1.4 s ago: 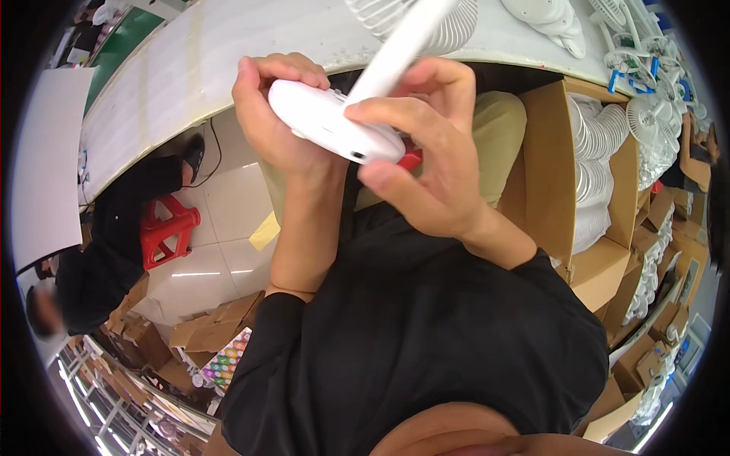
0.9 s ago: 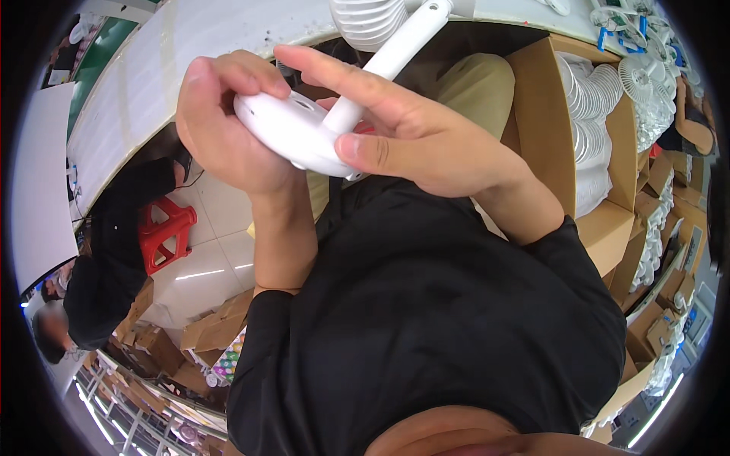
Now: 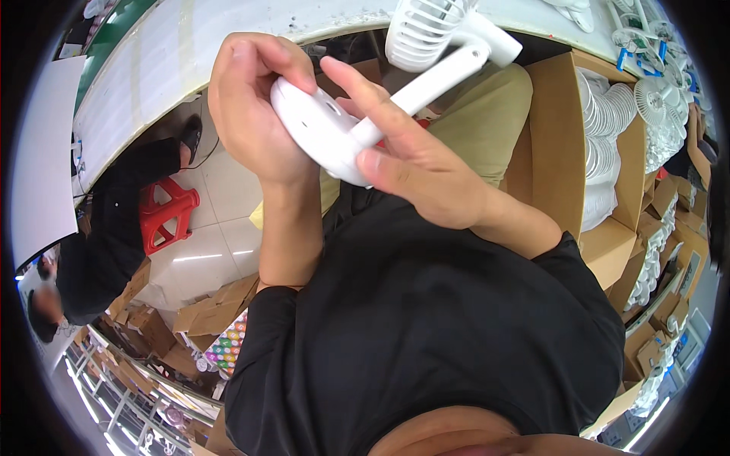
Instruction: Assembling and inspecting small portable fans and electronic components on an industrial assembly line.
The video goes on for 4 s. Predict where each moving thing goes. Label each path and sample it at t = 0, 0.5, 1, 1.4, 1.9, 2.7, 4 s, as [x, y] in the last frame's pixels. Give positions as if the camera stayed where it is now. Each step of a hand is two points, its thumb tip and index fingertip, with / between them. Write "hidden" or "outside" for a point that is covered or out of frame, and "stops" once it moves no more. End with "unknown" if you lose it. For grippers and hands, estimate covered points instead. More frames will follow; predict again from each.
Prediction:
white desk fan with closed base: [394, 105] [374, 88] [391, 94] [405, 85] [423, 82] [451, 115] outside
left hand: [244, 52]/[282, 64] [215, 86]/[281, 81] [208, 86]/[291, 87] [221, 73]/[310, 87] [233, 95]/[329, 119] [247, 76]/[360, 82] [350, 11]/[357, 9]
right hand: [358, 159]/[328, 73] [331, 165]/[297, 83] [346, 157]/[319, 87] [351, 182]/[314, 75] [358, 199]/[323, 73] [381, 210]/[367, 43] [408, 59]/[399, 22]

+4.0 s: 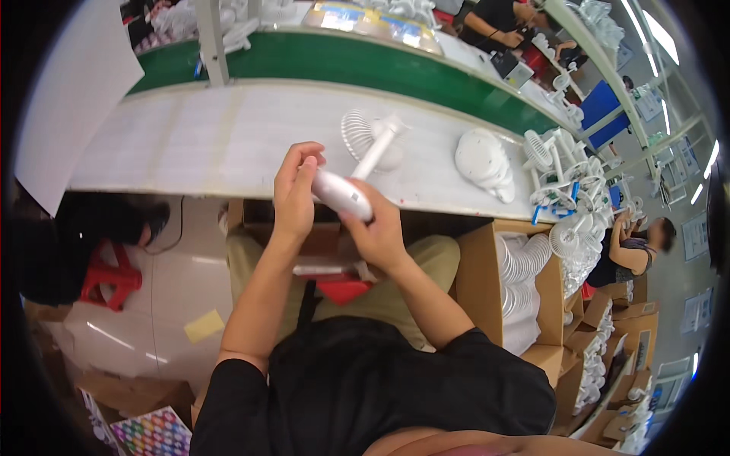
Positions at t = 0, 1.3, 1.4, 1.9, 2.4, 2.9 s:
white desk fan with closed base: [367, 163] [385, 57] stops
white desk fan with open base and blue battery: hidden [225, 26] [225, 26] [219, 33] [242, 36] [285, 27]
left hand: [312, 165]/[318, 165] [254, 105]/[250, 92] [239, 65]/[232, 55] [216, 56]/[208, 55] [228, 39]/[231, 29] [248, 29]/[252, 27]
right hand: [347, 220]/[347, 185] [339, 97]/[334, 93] [333, 99]/[329, 95] [334, 101]/[331, 99] [327, 100]/[324, 98] [331, 92]/[327, 88]

